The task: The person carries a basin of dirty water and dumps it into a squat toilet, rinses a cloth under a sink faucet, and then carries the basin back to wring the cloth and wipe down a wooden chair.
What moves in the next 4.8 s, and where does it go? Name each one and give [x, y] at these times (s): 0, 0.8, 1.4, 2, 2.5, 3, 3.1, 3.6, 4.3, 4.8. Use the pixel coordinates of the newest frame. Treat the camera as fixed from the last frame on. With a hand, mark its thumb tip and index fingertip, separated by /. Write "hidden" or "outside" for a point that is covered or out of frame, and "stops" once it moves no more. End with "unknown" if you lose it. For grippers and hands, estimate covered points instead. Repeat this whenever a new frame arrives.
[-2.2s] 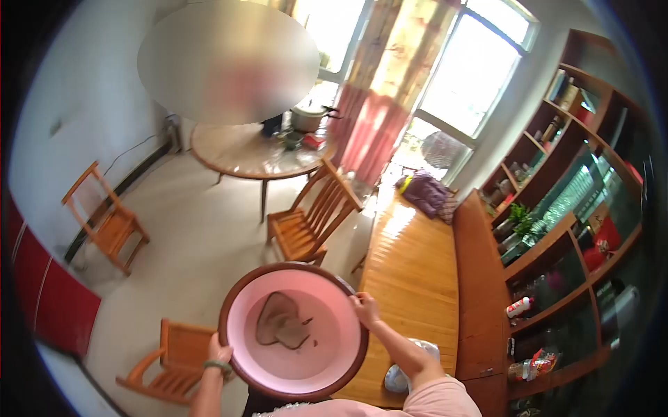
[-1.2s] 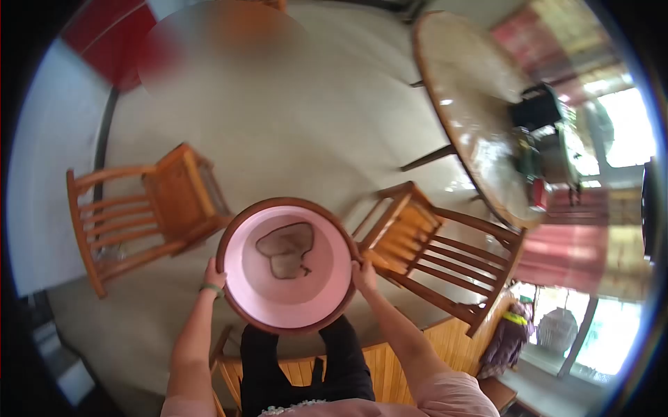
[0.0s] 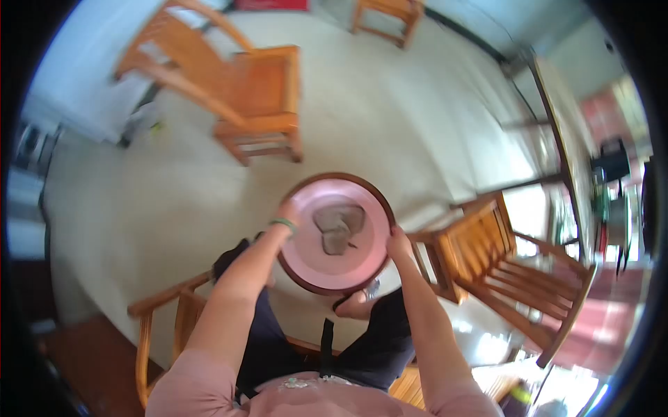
grey cloth with dark edging: [338, 226] [338, 226] [338, 226] [325, 227] [318, 229] [316, 241] [320, 235] [333, 220] [343, 235] [360, 203]
left hand: [297, 213]/[295, 205] [412, 325]/[416, 315] [335, 248]/[337, 241] [317, 227]/[318, 216] [336, 212]/[336, 220] [335, 206]/[344, 211] [333, 205]/[342, 209] [340, 194]/[351, 208] [340, 212]/[345, 221] [333, 202]/[329, 205]
right hand: [391, 237]/[394, 229] [390, 285]/[388, 272] [355, 257]/[355, 250] [336, 238]/[342, 230] [319, 237]/[326, 235] [334, 211]/[337, 211] [338, 207]/[341, 210] [337, 210]/[345, 210] [357, 216]/[357, 221] [395, 203]/[393, 198]

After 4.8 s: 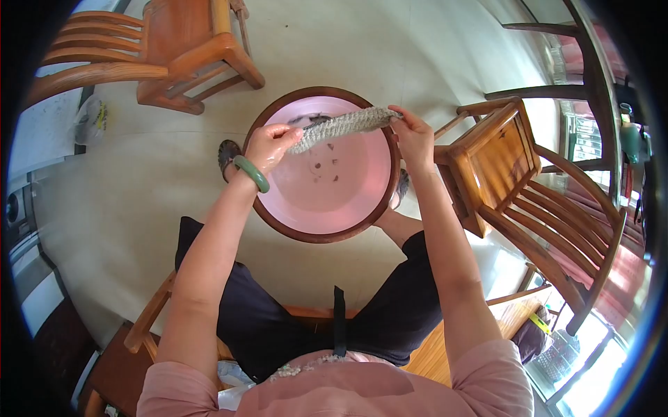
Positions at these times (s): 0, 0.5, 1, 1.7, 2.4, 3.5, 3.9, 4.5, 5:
grey cloth with dark edging: [342, 125] [324, 155] [307, 162] [307, 174] [312, 178] [330, 194] [313, 202] [314, 190] [331, 188]
left hand: [301, 135]/[298, 139] [297, 204]/[291, 195] [294, 178]/[285, 173] [313, 160]/[319, 163] [318, 156]/[327, 164] [330, 179]/[335, 182] [329, 158]/[336, 176] [317, 149]/[324, 164] [332, 166]/[338, 171]
right hand: [393, 121]/[389, 112] [381, 169]/[374, 169] [319, 158]/[328, 149] [291, 166]/[298, 169] [294, 180]/[301, 183] [329, 161]/[335, 164] [308, 192]/[316, 194] [306, 177]/[312, 172] [329, 152]/[333, 161]

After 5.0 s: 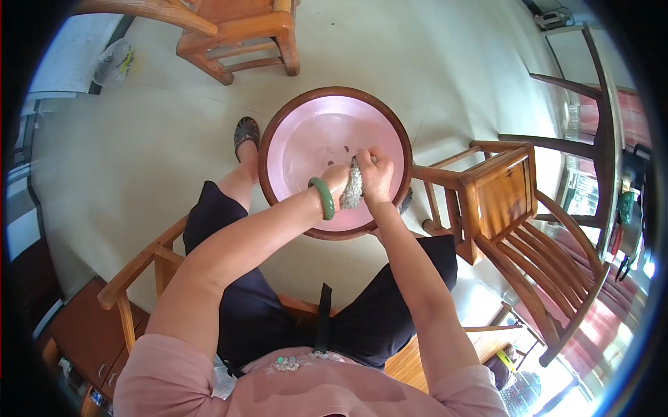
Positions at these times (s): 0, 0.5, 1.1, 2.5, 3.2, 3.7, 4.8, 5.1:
grey cloth with dark edging: [353, 185] [346, 192] [368, 144] [336, 152] [353, 155] [344, 171] [324, 193] [332, 201]
left hand: [358, 165]/[363, 170] [361, 167]/[366, 176] [348, 126]/[353, 129] [321, 129]/[317, 123] [352, 143]/[354, 153] [339, 145]/[346, 152] [349, 171]/[356, 177] [351, 191]/[351, 187]
right hand: [359, 151]/[360, 160] [355, 160]/[359, 167] [411, 141]/[389, 147] [346, 167]/[350, 159] [337, 162]/[345, 165] [356, 156]/[358, 162] [319, 178]/[327, 176] [329, 166]/[336, 169]

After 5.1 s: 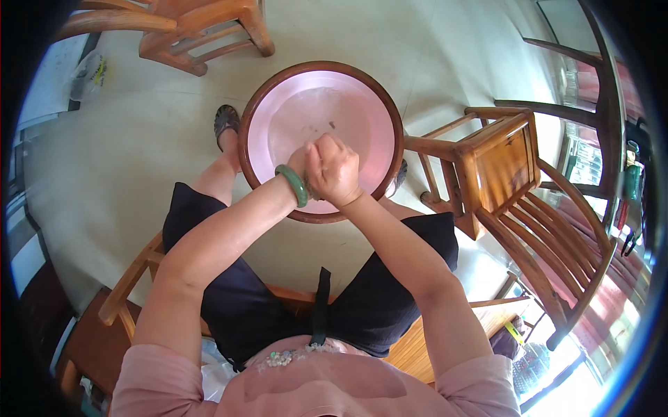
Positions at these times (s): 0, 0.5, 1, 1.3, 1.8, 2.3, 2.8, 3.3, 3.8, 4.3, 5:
grey cloth with dark edging: [314, 186] [334, 157] [303, 184] [323, 181] [313, 174] [333, 169] [317, 166] [345, 152] [322, 162] [318, 147] [319, 157]
left hand: [336, 172]/[336, 168] [317, 133]/[340, 143] [328, 146]/[328, 156] [326, 151]/[334, 154] [343, 151]/[346, 145] [334, 142]/[344, 146] [328, 137]/[337, 149] [342, 131]/[361, 143] [332, 139]/[339, 145] [325, 117]/[329, 133] [336, 123]/[336, 139]
right hand: [304, 150]/[312, 152] [350, 111]/[349, 127] [286, 181]/[298, 184] [325, 132]/[328, 141] [298, 163]/[310, 165] [335, 128]/[333, 137] [300, 155]/[312, 160] [363, 109]/[363, 120] [308, 144]/[321, 154] [292, 163]/[304, 167] [299, 155]/[307, 157]

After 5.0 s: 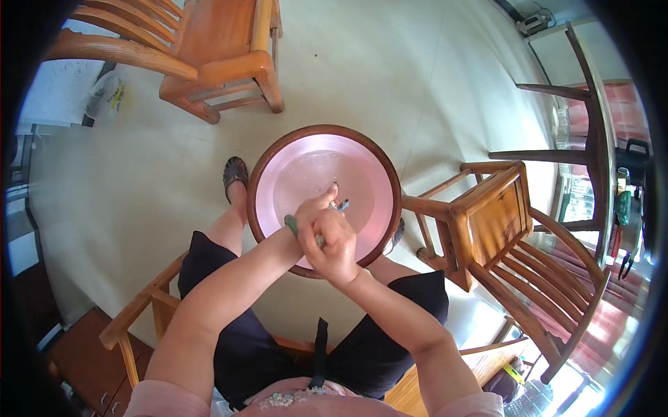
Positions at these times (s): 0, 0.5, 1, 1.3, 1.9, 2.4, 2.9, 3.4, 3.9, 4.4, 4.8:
grey cloth with dark edging: [326, 224] [329, 224] [339, 235] [327, 199] [322, 202] [316, 244] [324, 239] [326, 221] [347, 218] [346, 239] [347, 236]
left hand: [341, 191]/[340, 205] [332, 195]/[337, 206] [337, 208]/[346, 225] [322, 206]/[311, 193] [327, 208]/[320, 199] [339, 218]/[340, 221] [331, 202]/[338, 211] [321, 179]/[333, 193] [342, 188]/[365, 205] [360, 258]/[356, 249] [362, 251]/[359, 247]
right hand: [308, 224]/[316, 226] [334, 191]/[338, 199] [350, 187]/[354, 197] [353, 199]/[363, 190] [326, 209]/[324, 198] [297, 256]/[306, 254] [329, 212]/[333, 220] [332, 198]/[324, 191] [353, 196]/[349, 186] [338, 228]/[328, 214] [336, 205]/[331, 204]

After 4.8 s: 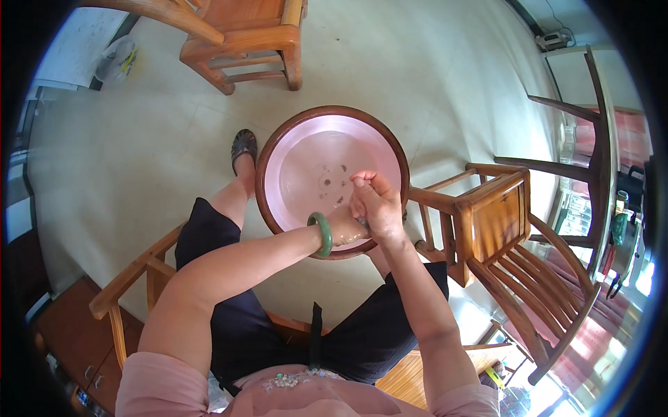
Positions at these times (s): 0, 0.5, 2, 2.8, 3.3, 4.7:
grey cloth with dark edging: [361, 215] [364, 208] [370, 180] [384, 245] [438, 385] [559, 356]
left hand: [372, 232]/[369, 228] [374, 250]/[372, 246] [378, 207]/[371, 194] [361, 249]/[367, 210] [428, 359]/[435, 348] [543, 370]/[555, 359]
right hand: [357, 181]/[351, 180] [361, 204]/[352, 166] [395, 152]/[380, 152] [381, 271]/[394, 237] [491, 407]/[480, 391] [556, 357]/[567, 354]

